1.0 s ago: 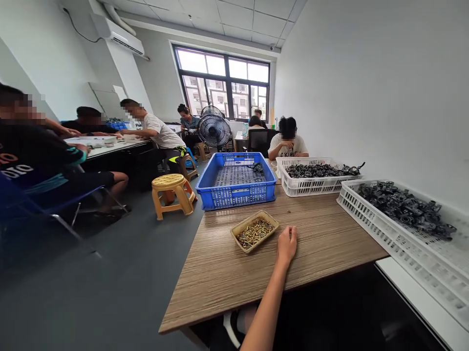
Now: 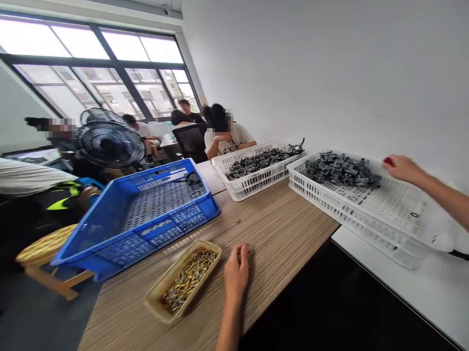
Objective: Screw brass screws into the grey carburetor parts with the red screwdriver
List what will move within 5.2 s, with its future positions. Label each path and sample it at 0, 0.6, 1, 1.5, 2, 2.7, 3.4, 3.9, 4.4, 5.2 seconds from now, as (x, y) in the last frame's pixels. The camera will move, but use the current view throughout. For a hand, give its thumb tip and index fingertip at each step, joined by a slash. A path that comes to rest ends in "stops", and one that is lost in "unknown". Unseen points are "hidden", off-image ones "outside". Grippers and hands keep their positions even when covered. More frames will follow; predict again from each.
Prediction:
red-handled screwdriver: (388, 161) (325, 167) (327, 161) (323, 158) (273, 226) (270, 226) (307, 218) stops
grey carburetor part: hidden hidden hidden (310, 168) (260, 243) (258, 238) (264, 247) (260, 236) (260, 241) (260, 241)
left hand: (245, 245)/(248, 247) (247, 245)/(247, 245) (248, 245)/(249, 244) (247, 244)/(250, 244) (236, 244)/(243, 243) (240, 243)/(244, 242) (274, 249)/(265, 233) (265, 230)/(258, 239) (251, 237)/(245, 233) (172, 298)/(180, 293)
right hand: (370, 157)/(370, 160) (321, 172)/(328, 170) (325, 166)/(332, 166) (316, 165)/(327, 170) (263, 241)/(278, 236) (261, 228)/(274, 231) (298, 214)/(298, 217) (299, 216)/(300, 217) unknown

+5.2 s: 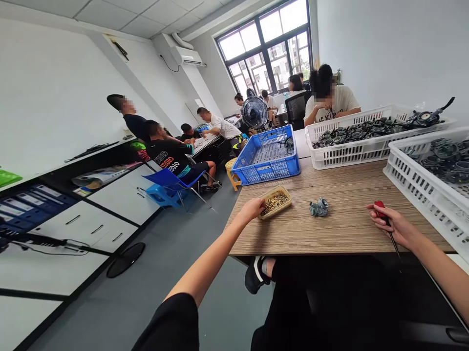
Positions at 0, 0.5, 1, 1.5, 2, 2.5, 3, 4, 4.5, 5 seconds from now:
small brass screw: hidden hidden hidden (300, 206) (312, 204) (312, 203) (312, 204) hidden hidden hidden
left hand: (260, 209)/(264, 209) (261, 209)/(264, 209) (262, 208)/(264, 206) (297, 212)/(300, 210) (313, 219)/(312, 212) (312, 216)/(311, 209) (313, 216)/(312, 209) (314, 212)/(316, 209) (312, 212)/(316, 208) (316, 210)/(320, 200)

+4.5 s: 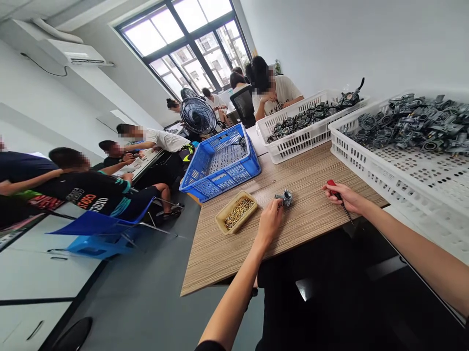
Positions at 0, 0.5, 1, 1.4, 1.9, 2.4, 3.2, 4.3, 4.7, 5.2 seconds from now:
red-handled screwdriver: (336, 192) (336, 193) (335, 191) (323, 185) (318, 190) (318, 191) (318, 190) (320, 196) stops
left hand: (280, 207)/(283, 202) (284, 203)/(284, 193) (289, 200)/(284, 194) (288, 200)/(284, 194) (288, 200)/(283, 194) (288, 200)/(283, 194) (289, 201)/(277, 187) (288, 199)/(276, 186) stops
right hand: (324, 186)/(325, 189) (325, 184)/(325, 190) (328, 172)/(328, 187) (320, 184)/(321, 185) (316, 192)/(315, 190) (314, 193)/(315, 192) (313, 190)/(315, 192) (317, 196)/(324, 200) stops

